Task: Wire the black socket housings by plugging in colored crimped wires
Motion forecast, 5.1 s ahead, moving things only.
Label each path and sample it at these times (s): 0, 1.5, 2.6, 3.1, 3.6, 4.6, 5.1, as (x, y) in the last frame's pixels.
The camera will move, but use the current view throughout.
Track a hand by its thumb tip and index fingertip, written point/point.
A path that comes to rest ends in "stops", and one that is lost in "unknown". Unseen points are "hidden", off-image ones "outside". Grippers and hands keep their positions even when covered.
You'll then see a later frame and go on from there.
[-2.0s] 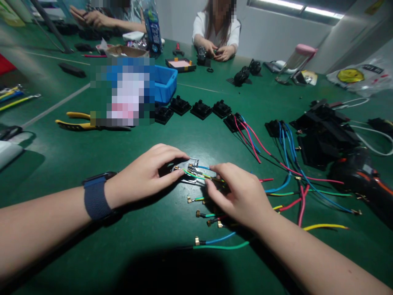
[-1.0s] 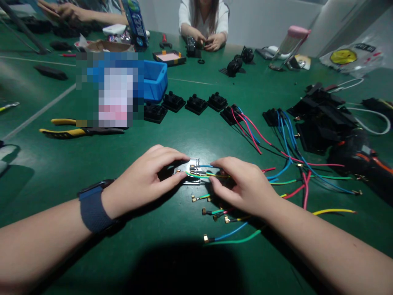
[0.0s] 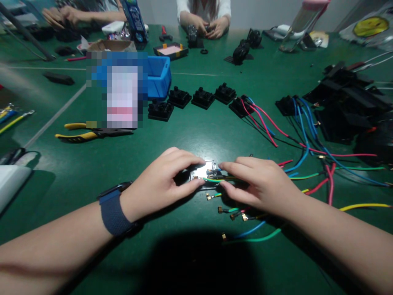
black socket housing with attached wires: (204, 175) (208, 167) stops
short green crimped wire: (233, 211) (233, 211) hidden (218, 196) (220, 196) (227, 192) (219, 191)
left hand: (203, 183)/(207, 165) (198, 172)/(205, 159) (197, 173)/(203, 158) (198, 173)/(204, 157) (199, 175)/(202, 158) stops
right hand: (225, 184)/(220, 172) (237, 177)/(220, 168) (227, 220)/(233, 214) (224, 199)/(223, 197) (231, 198)/(221, 192) (228, 196)/(213, 192) (233, 193)/(215, 183)

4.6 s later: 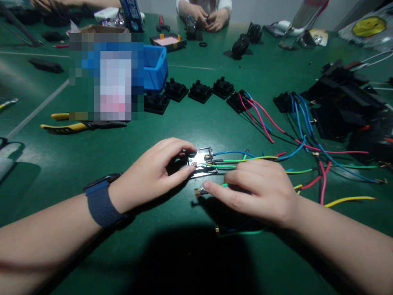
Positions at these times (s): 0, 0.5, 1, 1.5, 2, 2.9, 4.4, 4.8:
short green crimped wire: (221, 187) (214, 185) (213, 185) (209, 188) (208, 188) (212, 189) (223, 196) (217, 187)
right hand: (222, 191)/(206, 186) (227, 188)/(209, 177) (228, 190)/(211, 180) (229, 185)/(206, 179) (227, 190)/(208, 183) (226, 190)/(214, 184) (230, 198)/(229, 199) (230, 194)/(223, 191)

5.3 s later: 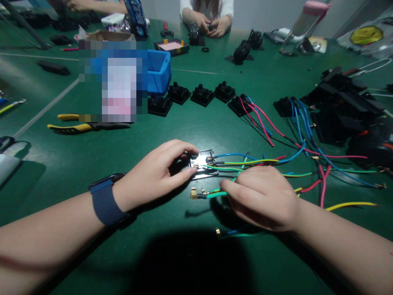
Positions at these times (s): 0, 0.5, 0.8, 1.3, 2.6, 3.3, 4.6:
short green crimped wire: (219, 194) (218, 198) (219, 201) (219, 200) (211, 198) (211, 194) (216, 165)
right hand: (229, 200)/(219, 190) (230, 205)/(217, 191) (230, 206)/(217, 194) (229, 204)/(218, 194) (219, 200)/(210, 188) (227, 194)/(211, 183) (226, 171)/(218, 162)

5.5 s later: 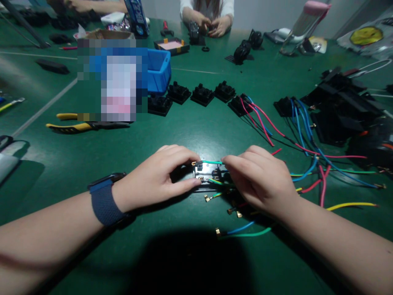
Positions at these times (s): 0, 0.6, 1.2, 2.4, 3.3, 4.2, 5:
black socket housing with attached wires: (207, 176) (207, 177) (207, 176) (207, 179) (204, 179) (203, 180) (202, 161)
short green crimped wire: (216, 162) (218, 164) (221, 163) (216, 166) (213, 169) (207, 134) (207, 134)
left hand: (200, 183)/(201, 166) (201, 183)/(202, 168) (201, 184)/(202, 167) (197, 173)/(198, 168) (196, 173)/(198, 169) (193, 164)/(193, 147) (195, 166)/(201, 153)
right hand: (231, 173)/(222, 164) (230, 171)/(223, 168) (233, 170)/(228, 168) (230, 173)/(225, 174) (226, 177)/(219, 174) (219, 215)/(218, 218) (252, 214)/(234, 177)

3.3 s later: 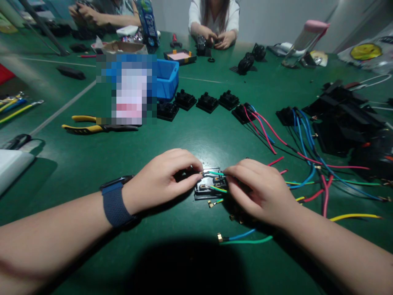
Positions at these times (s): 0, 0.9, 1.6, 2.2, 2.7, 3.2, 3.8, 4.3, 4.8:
black socket housing with attached wires: (209, 184) (207, 184) (207, 166) (208, 159) (208, 159) (208, 159) (208, 159) (208, 153) (203, 168)
short green crimped wire: (217, 174) (212, 140) stops
red crimped wire: (242, 213) (242, 213) (242, 213) hidden hidden (226, 178) (254, 178) (237, 184) (223, 213)
green-yellow crimped wire: (219, 201) (219, 201) (219, 201) (221, 180) (217, 178) (216, 178) (224, 177) (222, 203) (222, 203)
blue crimped wire: (244, 234) (244, 234) (244, 234) (219, 205) (222, 199) (225, 215) stops
long green crimped wire: (247, 242) (247, 242) (247, 242) (217, 208) (219, 203) (222, 219) stops
left hand: (200, 177)/(202, 173) (198, 168)/(198, 152) (200, 170)/(206, 157) (205, 190)/(210, 179) (200, 180)/(203, 178) (199, 179)/(203, 177) (200, 181)/(203, 181) (199, 178)/(211, 151) (199, 172)/(204, 155)
right hand: (230, 182)/(223, 179) (222, 220)/(221, 223) (255, 221)/(238, 183) (242, 203)/(224, 193) (228, 180)/(223, 174) (231, 174)/(225, 175) (250, 182)/(245, 177) (240, 194)/(231, 189) (229, 214)/(221, 207)

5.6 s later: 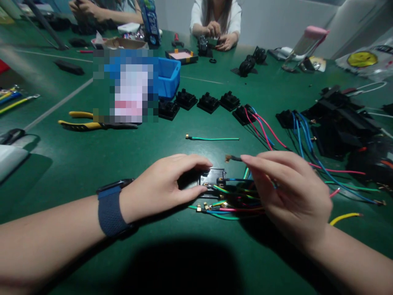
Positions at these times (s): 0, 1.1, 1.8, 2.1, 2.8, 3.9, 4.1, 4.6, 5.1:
red crimped wire: (243, 160) (228, 165) (227, 168) (226, 169) (224, 173) (223, 175) (223, 175) (220, 175) (219, 176)
left hand: (206, 187)/(213, 169) (205, 189)/(212, 169) (204, 188)/(210, 172) (204, 188)/(210, 171) (205, 190)/(209, 173) stops
right hand: (255, 174)/(242, 162) (238, 175)/(226, 168) (235, 174)/(226, 169) (234, 175)/(225, 172) (233, 179)/(226, 176) (233, 179)/(224, 179) (232, 179)/(223, 180) (230, 185)/(218, 179) (230, 185)/(217, 179)

